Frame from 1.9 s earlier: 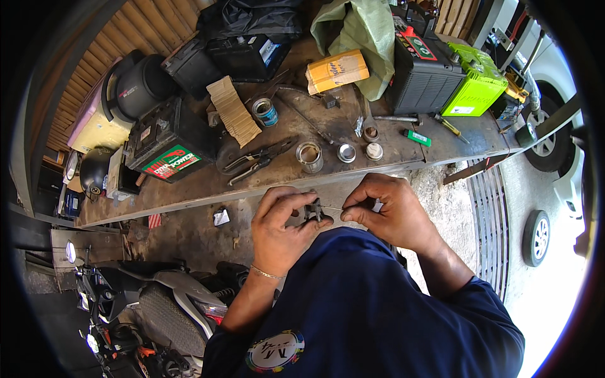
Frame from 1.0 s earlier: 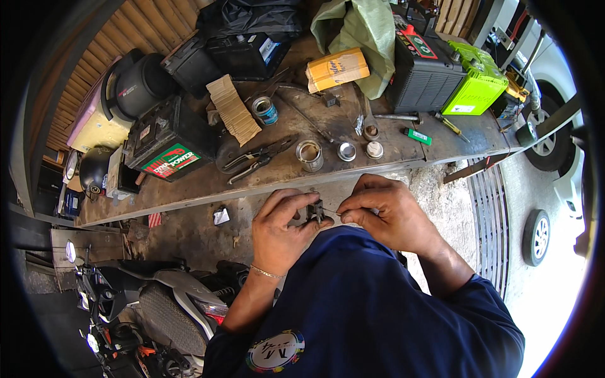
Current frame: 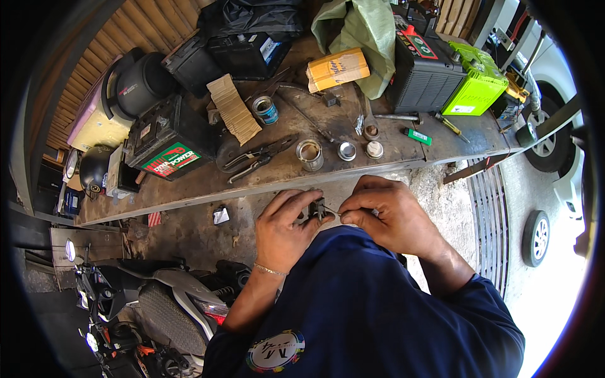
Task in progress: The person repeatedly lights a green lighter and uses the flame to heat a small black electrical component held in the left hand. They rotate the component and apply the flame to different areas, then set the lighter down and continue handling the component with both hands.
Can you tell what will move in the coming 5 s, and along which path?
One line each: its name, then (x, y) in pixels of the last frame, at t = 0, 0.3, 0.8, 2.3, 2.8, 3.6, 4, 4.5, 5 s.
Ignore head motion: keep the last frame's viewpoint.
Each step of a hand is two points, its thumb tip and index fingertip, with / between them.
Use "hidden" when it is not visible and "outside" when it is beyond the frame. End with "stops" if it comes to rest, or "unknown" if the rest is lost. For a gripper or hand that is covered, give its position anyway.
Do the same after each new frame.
thin metal pin: (331, 211) (331, 212) (331, 212) (331, 223) (332, 214) (332, 216) (330, 219) stops
left hand: (327, 217)/(318, 194) (326, 217)/(319, 193) (321, 216)/(318, 193) (312, 220)/(320, 199) (330, 221)/(310, 196) (328, 223)/(312, 198) (323, 220)/(314, 197) (317, 221)/(314, 199) (308, 217)/(313, 197)

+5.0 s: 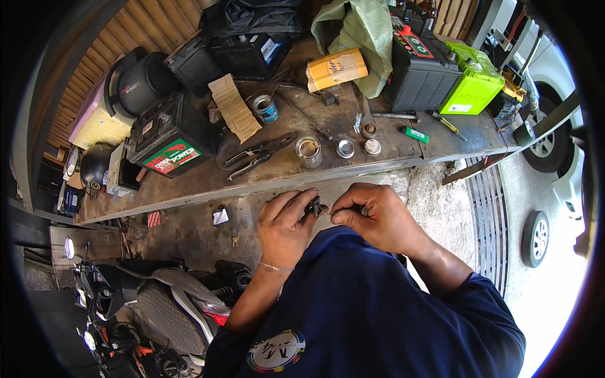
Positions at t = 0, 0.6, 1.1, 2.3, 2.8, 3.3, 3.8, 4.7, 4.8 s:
small black electrical component: (313, 206) (289, 200) (307, 209) (288, 196) (295, 205) (295, 204) (296, 207) stops
thin metal pin: (326, 214) (347, 182) (333, 195) (319, 174) (327, 189) (327, 187) (330, 190) stops
green lighter: (416, 134) (416, 134) (416, 134) (357, 179) (340, 184) (340, 183) (341, 187) stops
left hand: (307, 212)/(311, 191) (310, 204)/(290, 182) (334, 220)/(310, 193) (314, 198)/(295, 184) (318, 207)/(302, 191) stops
right hand: (337, 219)/(337, 214) (364, 186)/(355, 187) (338, 200)/(328, 203) (365, 163)/(349, 180) (343, 172)/(337, 205) stops

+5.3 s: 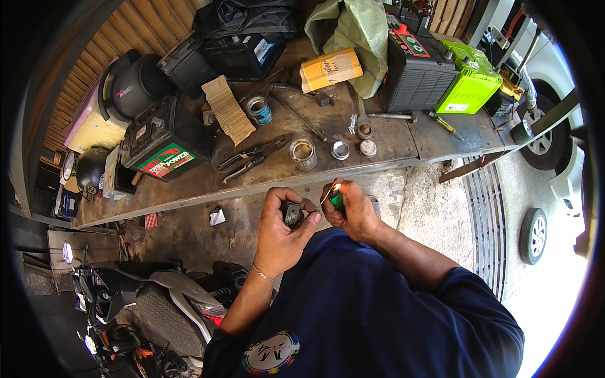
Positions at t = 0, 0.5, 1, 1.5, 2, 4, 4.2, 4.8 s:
small black electrical component: (292, 214) (297, 217) (297, 217) (297, 218) (299, 219) hidden hidden (301, 223)
thin metal pin: (325, 198) (330, 201) (330, 202) (329, 201) (331, 202) hidden hidden (334, 206)
right hand: (339, 179)/(334, 212) (336, 182)/(338, 216) (336, 186)/(340, 218) stops

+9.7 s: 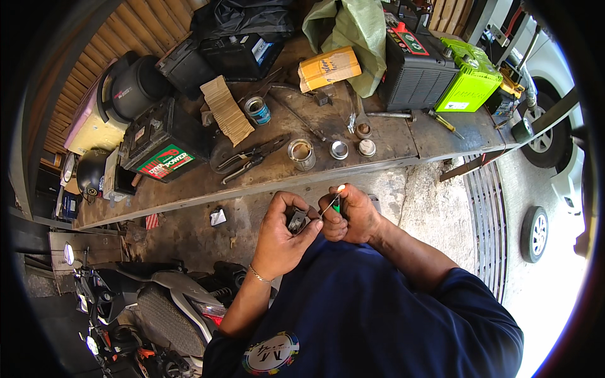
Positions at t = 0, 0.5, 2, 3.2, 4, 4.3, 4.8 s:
small black electrical component: (297, 222) (297, 222) (280, 207) (291, 212) (296, 214) (298, 215) (301, 217)
thin metal pin: (329, 205) (330, 203) (310, 207) (311, 206) (313, 212) (314, 215) (317, 219)
green lighter: (337, 205) (340, 193) (411, 138) stops
left hand: (318, 223)/(304, 208) (317, 221)/(303, 208) (299, 219)/(281, 188) (309, 220)/(287, 194) (315, 225)/(293, 197) (313, 224)/(295, 198) (313, 226)/(298, 199)
right hand: (335, 185)/(341, 219) (349, 169)/(341, 200) (327, 216)/(326, 207) (332, 212)/(329, 204) (333, 216)/(328, 209) (333, 219)/(328, 212) (334, 222)/(330, 217)

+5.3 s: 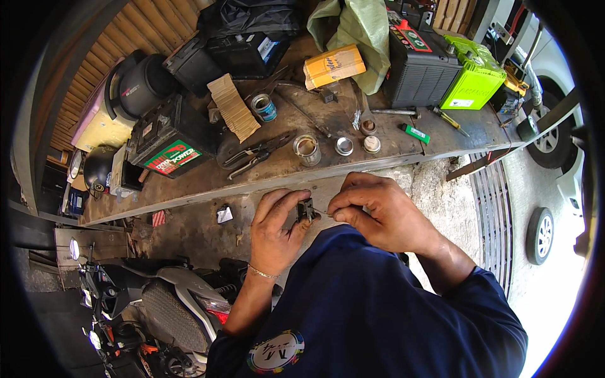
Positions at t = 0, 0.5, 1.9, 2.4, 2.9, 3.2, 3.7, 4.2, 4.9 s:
small black electrical component: (306, 210) (307, 210) (303, 210) (302, 206) (295, 207) (293, 210) (299, 213) (305, 218) (304, 223)
left hand: (315, 220)/(305, 192) (312, 221)/(305, 194) (311, 219)/(301, 192) (308, 215)/(301, 190) (313, 216)/(297, 190) (313, 221)/(295, 193) (320, 227)/(303, 196) (320, 237)/(310, 205) (310, 243)/(309, 210)
right hand: (338, 216)/(334, 211) (339, 219)/(334, 212) (335, 216)/(334, 215) (333, 213)/(329, 211) (340, 200)/(338, 199) (336, 206)/(333, 203) (338, 207)/(334, 202) (341, 217)/(332, 211) (340, 229)/(331, 219)

